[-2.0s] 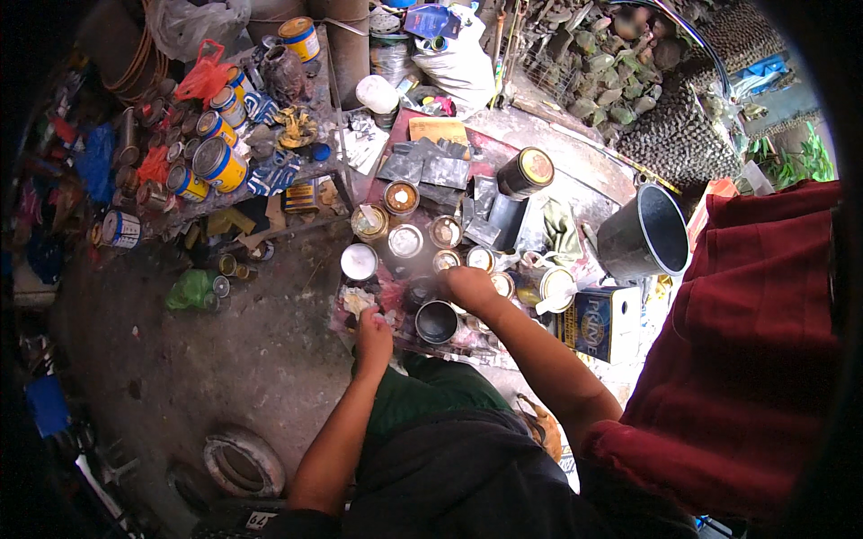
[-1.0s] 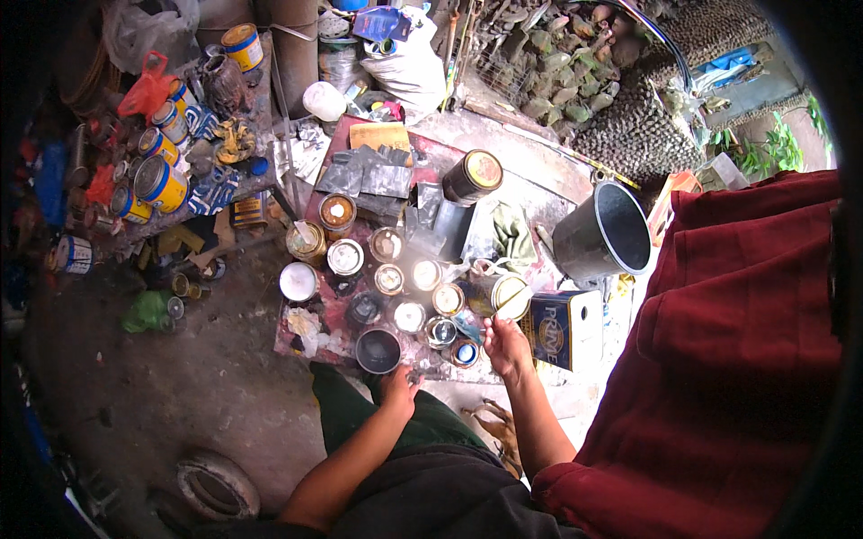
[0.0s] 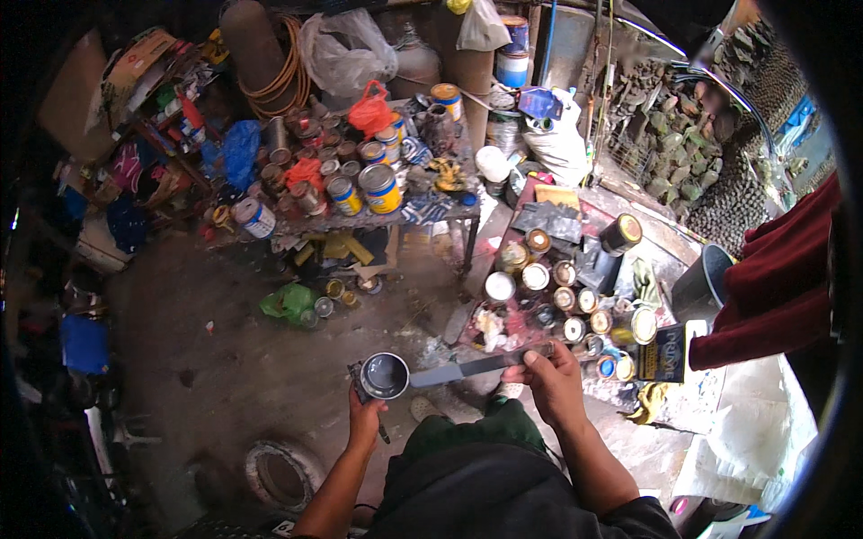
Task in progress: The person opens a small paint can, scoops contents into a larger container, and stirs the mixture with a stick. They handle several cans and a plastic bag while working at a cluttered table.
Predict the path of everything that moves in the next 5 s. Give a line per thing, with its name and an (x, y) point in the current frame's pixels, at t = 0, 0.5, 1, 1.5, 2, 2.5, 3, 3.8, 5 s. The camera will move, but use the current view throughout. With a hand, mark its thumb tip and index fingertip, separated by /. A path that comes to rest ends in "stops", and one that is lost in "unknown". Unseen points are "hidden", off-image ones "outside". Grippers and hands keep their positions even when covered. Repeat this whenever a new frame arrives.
spray gun with metal cup: (380, 377) (352, 409) (327, 408) (327, 400) (333, 399) (338, 399) (341, 398) (311, 390) (317, 393)
flat metal stirring stick: (479, 367) (370, 423) (346, 418) (342, 411) (351, 415) (353, 414) (358, 412) (332, 403) (347, 406)
left hand: (381, 396)/(365, 376) (343, 426)/(315, 400) (318, 422)/(293, 401) (316, 419)/(293, 396) (321, 419)/(298, 397) (324, 418)/(303, 399) (327, 418)/(305, 399) (291, 402)/(275, 396) (307, 413)/(291, 406)
right hand: (531, 354)/(524, 350) (373, 434)/(370, 418) (356, 437)/(349, 416) (361, 433)/(352, 413) (362, 426)/(360, 410) (365, 423)/(364, 409) (369, 422)/(369, 406) (356, 424)/(346, 404) (362, 426)/(356, 407)

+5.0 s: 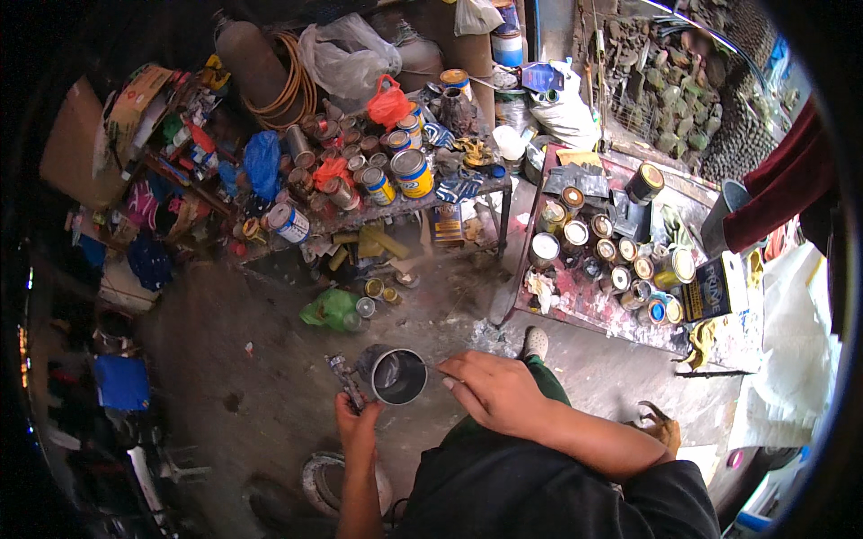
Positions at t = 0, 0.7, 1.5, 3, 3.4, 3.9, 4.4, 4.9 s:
spray gun with metal cup: (387, 375) (406, 379) (400, 374) (427, 371) (436, 377) (429, 379) (444, 372) (476, 377)
flat metal stirring stick: (433, 368) (441, 380) (440, 374) (478, 353) (458, 368) (449, 379) (421, 399) (452, 399)
left hand: (377, 399)/(360, 395) (390, 408)/(380, 405) (383, 404)/(372, 402) (405, 400)/(408, 400) (411, 401)/(413, 402) (404, 401)/(402, 403) (415, 395)/(420, 395) (454, 376)/(463, 370)
right hand: (451, 387)/(442, 368) (456, 392)/(449, 378) (455, 382)/(450, 368) (525, 337)/(521, 334) (496, 363)/(493, 356) (460, 391)/(452, 377) (431, 429)/(435, 405) (552, 381)/(562, 373)

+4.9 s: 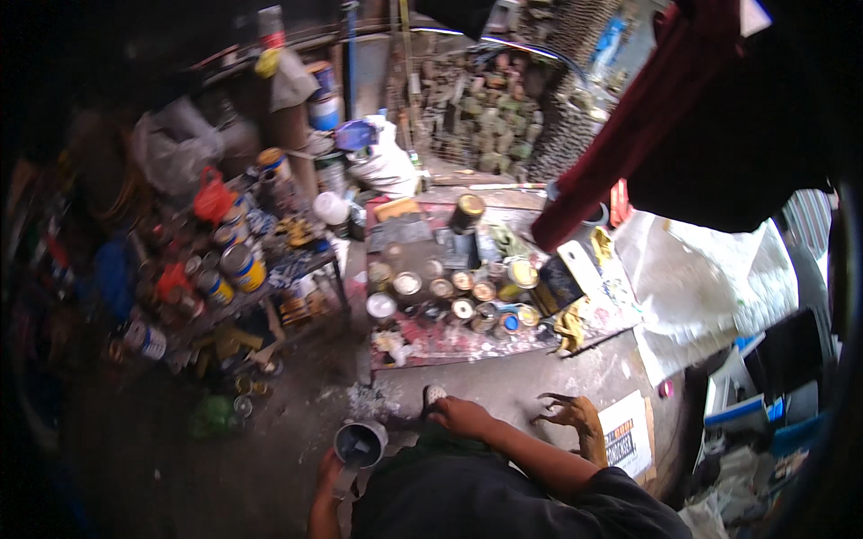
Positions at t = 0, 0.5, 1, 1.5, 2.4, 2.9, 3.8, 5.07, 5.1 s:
spray gun with metal cup: (359, 445) (389, 422) (474, 402) (518, 383) (566, 371) (564, 366) (569, 369) (508, 368) (504, 368)
flat metal stirring stick: (348, 472) (382, 448) (462, 431) (502, 403) (563, 383) (577, 376) (581, 376) (547, 344) (545, 347)
mustard yellow rag: (570, 326) (570, 326) (562, 322) (618, 320) (564, 339) (572, 338) (569, 348) (569, 314) (569, 314)
left hand: (338, 451)/(345, 443) (378, 430)/(386, 421) (461, 399)/(462, 392) (498, 387)/(498, 386) (541, 378)/(534, 380) (547, 375)/(537, 374) (550, 378)/(540, 383) (505, 394)/(498, 394) (504, 395)/(497, 395)
right hand: (428, 422)/(435, 411) (519, 393)/(522, 387) (573, 343)/(574, 340) (640, 315)/(637, 315) (593, 350)/(578, 356) (586, 352)/(581, 354) (598, 366)/(588, 365) (558, 354)/(550, 345) (558, 357)/(549, 348)

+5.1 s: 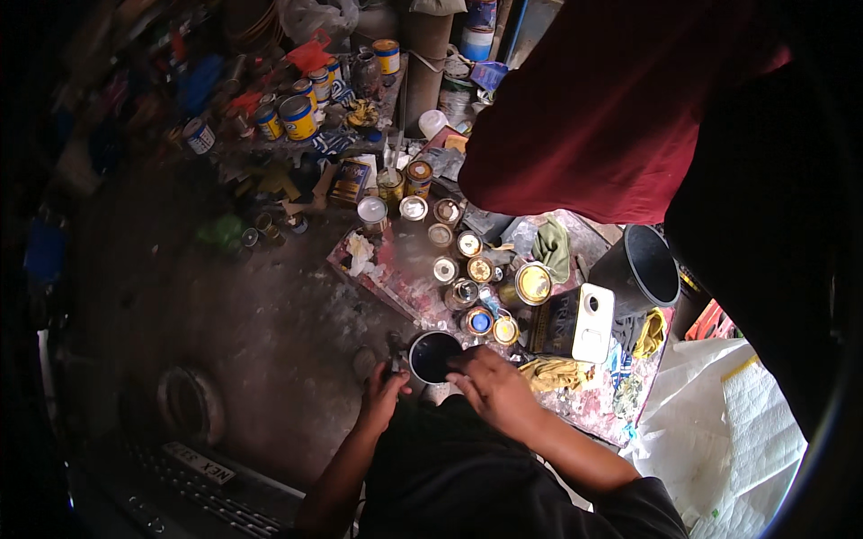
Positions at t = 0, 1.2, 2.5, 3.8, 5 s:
spray gun with metal cup: (429, 358) (374, 358) (306, 350) (342, 376) (375, 387)
flat metal stirring stick: (450, 364) (446, 373) (363, 401) (365, 409) (384, 421)
left hand: (401, 380)/(399, 376) (354, 386)/(340, 374) (282, 379)/(271, 361) (306, 391)/(314, 397) (335, 395)/(335, 395)
right hand: (454, 388)/(455, 370) (465, 403)/(463, 382) (394, 436)/(378, 412) (429, 457)/(434, 436) (399, 442)/(401, 427)

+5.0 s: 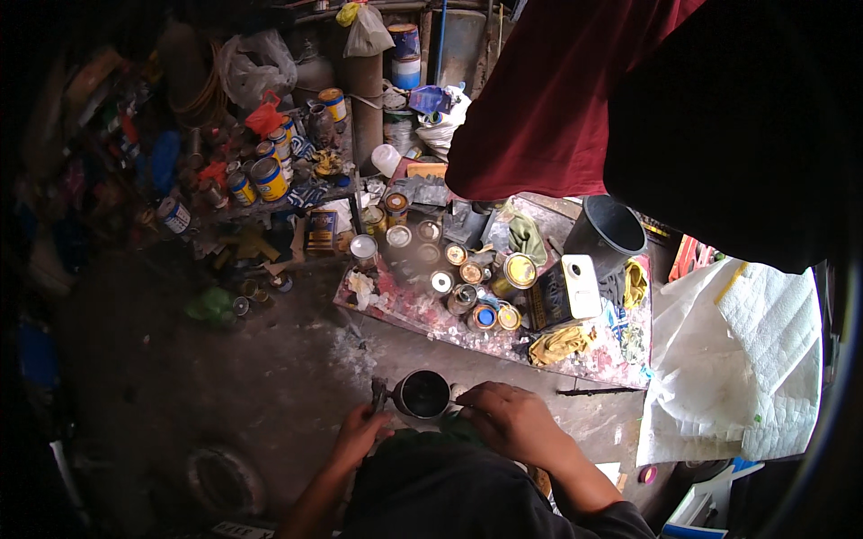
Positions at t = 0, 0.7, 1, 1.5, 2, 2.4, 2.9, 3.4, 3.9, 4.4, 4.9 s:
spray gun with metal cup: (418, 395) (414, 388) (397, 383) (373, 380) (364, 377) (362, 372) (355, 375) (366, 377) (363, 388) (357, 383) (390, 400)
flat metal stirring stick: (452, 402) (457, 387) (434, 409) (426, 404) (426, 391) (426, 380) (413, 377) (397, 395) (386, 394) (388, 386) (411, 403)
left hand: (386, 413)/(384, 415) (382, 406)/(378, 404) (370, 403)/(361, 396) (348, 400)/(335, 388) (338, 399)/(321, 382) (334, 396)/(317, 381) (328, 397)/(312, 383) (338, 405)/(345, 408) (338, 416)/(349, 426) (333, 411)/(342, 421) (358, 414)/(358, 412)
right hand: (470, 414)/(467, 401) (471, 399)/(471, 385) (444, 429)/(439, 407) (437, 431)/(433, 406) (439, 429)/(431, 403) (440, 412)/(436, 383) (433, 407)/(426, 383) (448, 418)/(445, 407) (433, 413)/(426, 402) (445, 409)/(438, 398) (421, 412)/(415, 398)

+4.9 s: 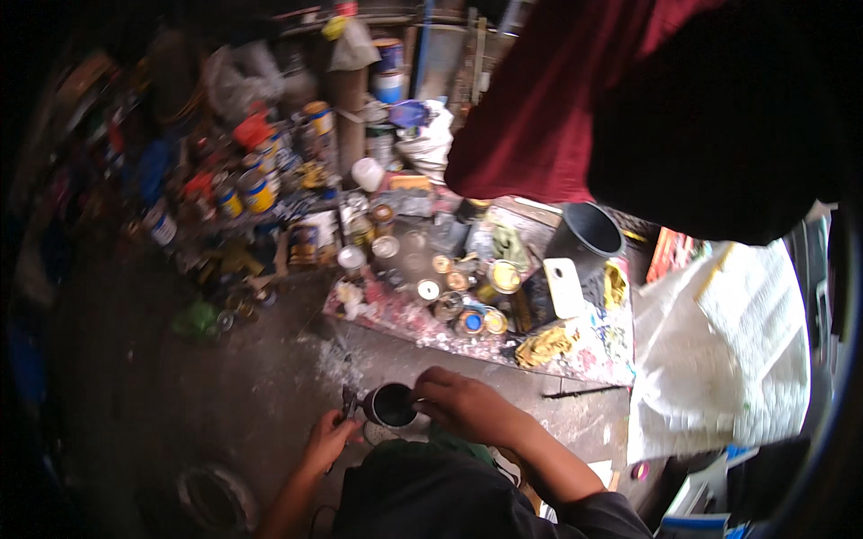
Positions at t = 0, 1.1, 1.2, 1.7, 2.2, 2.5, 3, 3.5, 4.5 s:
spray gun with metal cup: (386, 406) (431, 377) (432, 377) (432, 372) (438, 377) (437, 377) (440, 382) (444, 383) (412, 379)
flat metal stirring stick: (414, 402) (427, 347) (426, 347) (426, 342) (432, 344) (432, 344) (436, 350) (440, 354) (471, 371)
left hand: (355, 420)/(354, 419) (410, 392)/(411, 392) (410, 393)/(411, 393) (412, 394)/(413, 393) (414, 392)/(411, 393) (415, 393)/(411, 393) (415, 397)/(414, 396) (418, 401)/(413, 400) (387, 397)/(379, 389)
right hand: (424, 410)/(418, 397) (540, 321)/(579, 310) (542, 320)/(580, 309) (543, 320)/(581, 309) (544, 322)/(581, 308) (544, 323)/(581, 308) (543, 319)/(582, 307) (547, 320)/(588, 308) (490, 391)/(485, 373)

